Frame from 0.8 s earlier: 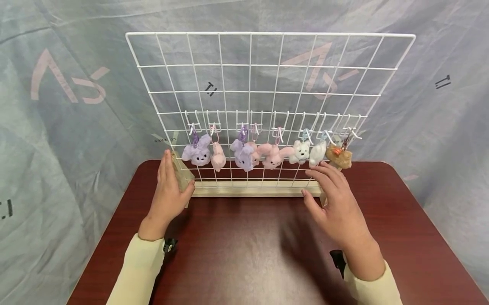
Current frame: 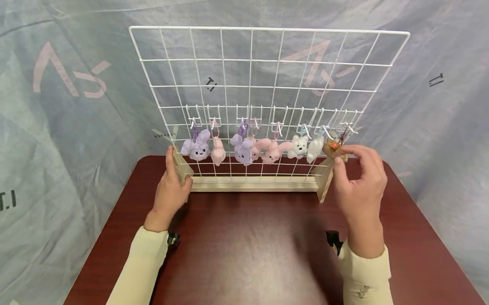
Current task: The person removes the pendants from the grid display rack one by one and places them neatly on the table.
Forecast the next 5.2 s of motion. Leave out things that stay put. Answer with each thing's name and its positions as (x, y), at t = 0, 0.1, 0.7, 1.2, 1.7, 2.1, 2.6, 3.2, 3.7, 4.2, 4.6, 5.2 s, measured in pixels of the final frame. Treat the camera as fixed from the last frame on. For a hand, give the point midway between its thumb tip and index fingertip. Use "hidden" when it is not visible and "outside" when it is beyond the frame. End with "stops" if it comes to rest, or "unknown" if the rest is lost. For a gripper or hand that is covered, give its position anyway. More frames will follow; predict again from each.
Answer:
brown capybara plush keychain: (334, 149) (334, 149) (331, 148) (330, 150) (333, 155) (333, 157) (334, 159) (326, 161) (322, 164) (328, 169) (324, 172) (319, 167)
right hand: (343, 153) (349, 148) (342, 137) (340, 136) (340, 138) (343, 140) (347, 140) (335, 146) (330, 148) (339, 154) (331, 158) (317, 166)

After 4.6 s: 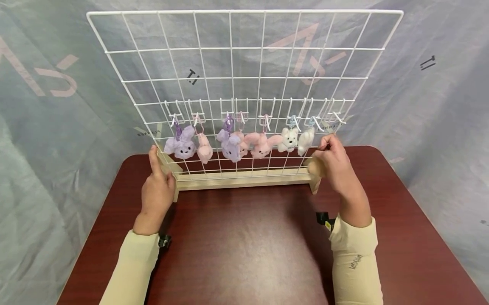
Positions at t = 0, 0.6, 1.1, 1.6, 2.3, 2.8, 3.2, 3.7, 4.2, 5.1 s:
brown capybara plush keychain: (316, 167) (310, 162) (309, 175) (301, 178) (294, 180) (293, 194) (292, 200) (291, 202) (293, 201) (296, 196)
right hand: (322, 151) (309, 160) (307, 158) (300, 167) (303, 167) (296, 172) (291, 178) (289, 182) (290, 185) (295, 188)

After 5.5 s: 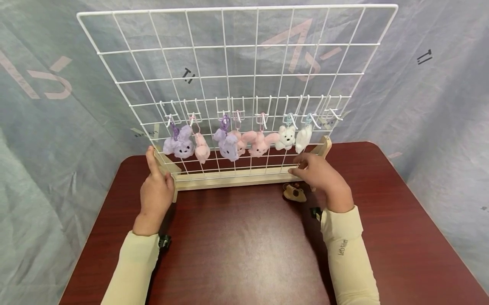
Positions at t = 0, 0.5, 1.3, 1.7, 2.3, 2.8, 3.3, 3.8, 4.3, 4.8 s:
white bear plush keychain: (303, 138) (303, 138) (303, 138) (303, 138) (305, 137) (311, 142) (315, 145) (310, 154) (298, 160) (289, 170)
right hand: (293, 166) (298, 157) (303, 139) (303, 137) (307, 135) (311, 136) (317, 141) (314, 152) (299, 158) (289, 169)

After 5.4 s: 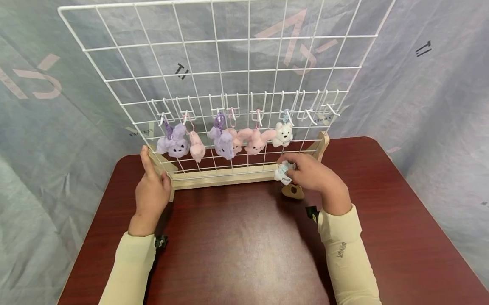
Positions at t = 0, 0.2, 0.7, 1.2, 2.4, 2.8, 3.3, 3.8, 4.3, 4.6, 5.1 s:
white bear plush keychain: (284, 173) (284, 174) (282, 182) (276, 186) (284, 190) stops
right hand: (286, 168) (287, 170) (285, 175) (279, 181) (287, 182) (285, 176) (280, 161) (278, 157) (276, 150) (275, 145) (282, 145)

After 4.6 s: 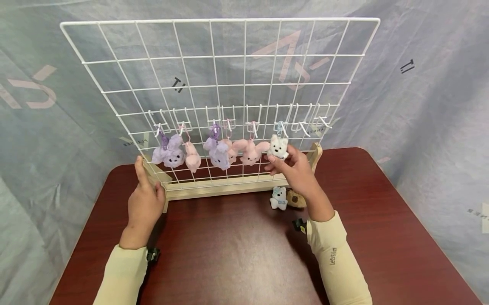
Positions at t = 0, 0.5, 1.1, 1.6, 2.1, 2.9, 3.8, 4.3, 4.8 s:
white bear plush keychain: (278, 147) (283, 149) (286, 151) (288, 156) (281, 160) (270, 166) (266, 184) (265, 188) (266, 194)
right hand: (270, 155) (277, 155) (282, 149) (285, 153) (276, 162) (266, 167) (263, 176) (259, 179) (260, 184)

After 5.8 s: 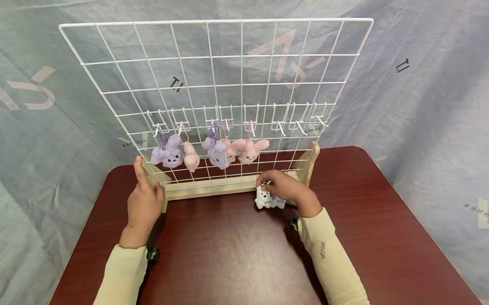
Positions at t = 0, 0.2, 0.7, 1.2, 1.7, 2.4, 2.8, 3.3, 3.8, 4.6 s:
pink bunny plush keychain: (249, 152) (249, 152) (249, 152) (249, 152) (249, 152) (249, 154) (248, 159) (252, 170) (256, 173) (260, 174)
right hand: (260, 189) (261, 190) (262, 188) (264, 185) (257, 173) (248, 164) (253, 163) (252, 161) (254, 162) (257, 164)

